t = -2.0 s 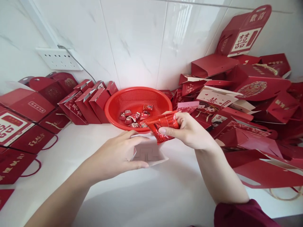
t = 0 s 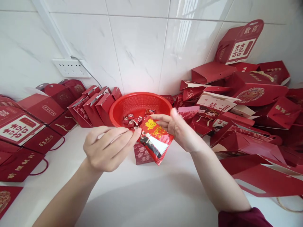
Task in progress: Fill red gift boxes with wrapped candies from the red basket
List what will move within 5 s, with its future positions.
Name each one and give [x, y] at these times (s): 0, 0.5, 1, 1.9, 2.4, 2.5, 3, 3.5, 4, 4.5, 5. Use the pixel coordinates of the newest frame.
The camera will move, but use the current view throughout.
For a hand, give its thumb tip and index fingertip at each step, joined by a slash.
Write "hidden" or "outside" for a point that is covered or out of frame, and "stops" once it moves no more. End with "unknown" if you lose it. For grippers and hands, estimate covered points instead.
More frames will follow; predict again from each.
red floral gift box: [143, 154] [150, 148] [149, 145] [154, 154] [152, 156] [152, 156] [151, 154] [153, 161] [149, 150] [154, 154] [155, 158]
large red snack packet with couple picture: [155, 139] [168, 119] [155, 151] hidden hidden hidden hidden [152, 163] [152, 163] [152, 163] hidden
small red wrapped candy: hidden hidden hidden hidden hidden hidden hidden [146, 116] [148, 109] [167, 125] [152, 158]
left hand: [134, 134]/[141, 137] [143, 137]/[149, 140] [150, 158]/[155, 139] [146, 159]/[154, 136] [148, 162]/[151, 142] [147, 160]/[149, 146] [147, 153]/[140, 157] [147, 174]/[152, 160] [145, 153]/[149, 145] [150, 166]/[156, 150] [150, 174]/[157, 155]
right hand: [169, 113]/[147, 118] [165, 124]/[164, 115] [160, 151]/[156, 156] [150, 158]/[148, 151] unknown

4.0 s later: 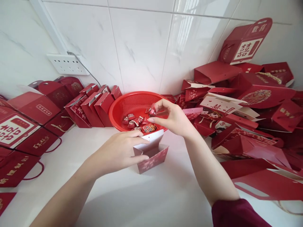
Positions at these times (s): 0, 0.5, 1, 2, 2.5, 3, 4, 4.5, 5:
red floral gift box: [152, 154] [159, 159] [161, 163] [156, 159] [153, 155] [155, 162] [153, 158] [152, 156] [151, 155]
small red wrapped candy: [152, 111] [173, 129] [157, 163] hidden hidden hidden hidden hidden hidden
left hand: [149, 158]/[152, 149] [155, 173]/[161, 155] [155, 182]/[162, 161] [150, 156]/[143, 161] [131, 139]/[136, 138] [136, 160]/[145, 167] [143, 155]/[148, 162] unknown
right hand: [149, 118]/[153, 112] [175, 137]/[173, 126] [172, 164]/[159, 155] [170, 144]/[166, 145] [175, 140]/[170, 145] [158, 121]/[157, 126] [138, 118]/[140, 115] [133, 120]/[134, 118] [142, 131]/[141, 128]

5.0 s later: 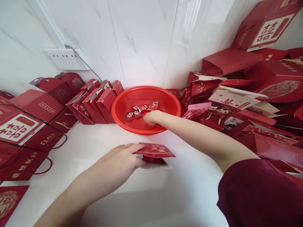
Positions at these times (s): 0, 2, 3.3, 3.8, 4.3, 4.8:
red floral gift box: [154, 156] [108, 146] [74, 125] stops
red gift box with slot window: outside outside outside outside [238, 185] [238, 185]
red gift box with cartoon couple: hidden hidden [301, 154] [301, 154] [301, 154] [272, 190]
left hand: [148, 163]/[168, 166] [95, 138]/[99, 137] [144, 131]/[145, 124] [176, 169]/[184, 156] [171, 152]/[176, 138] [199, 168]/[207, 144]
right hand: [145, 128]/[143, 125] [174, 147]/[163, 140] outside outside [301, 186]/[264, 151] [264, 175]/[269, 168]

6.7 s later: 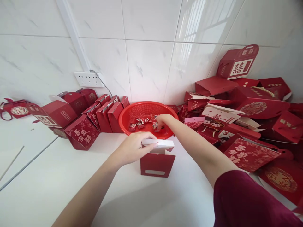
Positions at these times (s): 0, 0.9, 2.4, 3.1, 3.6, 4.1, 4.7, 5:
red gift box with slot window: [157, 161] [164, 172] [164, 172] [164, 172] [173, 172] [175, 177] [169, 169] [164, 163]
red and yellow snack packet: [157, 125] [166, 131] [188, 125] [159, 146] hidden hidden [163, 176] [163, 176]
left hand: [155, 144]/[157, 144] [161, 131]/[155, 142] [190, 138]/[180, 124] [161, 157]/[159, 149] [166, 160]/[161, 146] [165, 160]/[163, 152] [154, 176]/[159, 164] [155, 180]/[160, 164]
right hand: [152, 123]/[155, 120] [167, 143]/[162, 145] [206, 127]/[201, 119] [171, 150]/[167, 148] [152, 144]/[157, 144] [160, 153]/[154, 147] [151, 132]/[152, 131] [139, 128]/[137, 126]

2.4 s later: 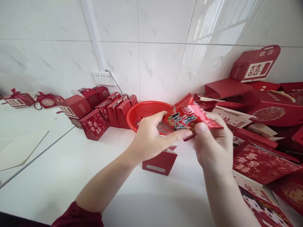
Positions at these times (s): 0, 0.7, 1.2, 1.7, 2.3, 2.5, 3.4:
red gift box with slot window: [159, 162] [159, 162] [169, 160] [171, 164] [166, 157] [163, 153] [162, 148]
red and yellow snack packet: [187, 118] [161, 140] hidden hidden [162, 168] stops
small dark red wrapped candy: [140, 122] [140, 122] [140, 122] [140, 122] [140, 122] [140, 122] [174, 99]
left hand: [187, 129]/[180, 118] [162, 149]/[161, 143] [166, 153]/[163, 141] [165, 153]/[165, 146] [153, 165]/[159, 156] [154, 169]/[161, 156] [157, 139]/[159, 141]
right hand: [204, 121]/[201, 113] [172, 144]/[168, 142] [154, 138]/[159, 138] [161, 146]/[156, 140] [156, 129]/[157, 128] [144, 124]/[143, 122] [171, 98]/[171, 95]

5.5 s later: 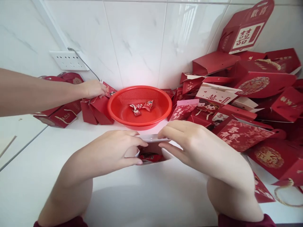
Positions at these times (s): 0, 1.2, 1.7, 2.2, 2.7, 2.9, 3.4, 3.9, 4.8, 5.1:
red gift box with slot window: [153, 151] [138, 137] [139, 137] [148, 148] [148, 151] [147, 149] stops
red candy packet with black lettering: [148, 105] [145, 107] [144, 100] [179, 117] [162, 130] [154, 119] [153, 124] [152, 122] [147, 138] [147, 138]
left hand: [146, 160]/[148, 154] [130, 134]/[137, 130] [132, 135]/[138, 132] [139, 152]/[142, 151] [150, 147]/[153, 135] [151, 127]/[153, 123] [149, 132]/[144, 138] [144, 125]/[144, 120] [139, 141]/[139, 138] [138, 141]/[143, 136]
right hand: [161, 145]/[160, 146] [144, 106]/[146, 104] [141, 100]/[143, 97] [168, 122]/[172, 117] [164, 135]/[168, 129] [158, 125]/[161, 119] [158, 131]/[157, 129] [155, 128]/[153, 117] [156, 132]/[146, 136] [157, 130]/[147, 134]

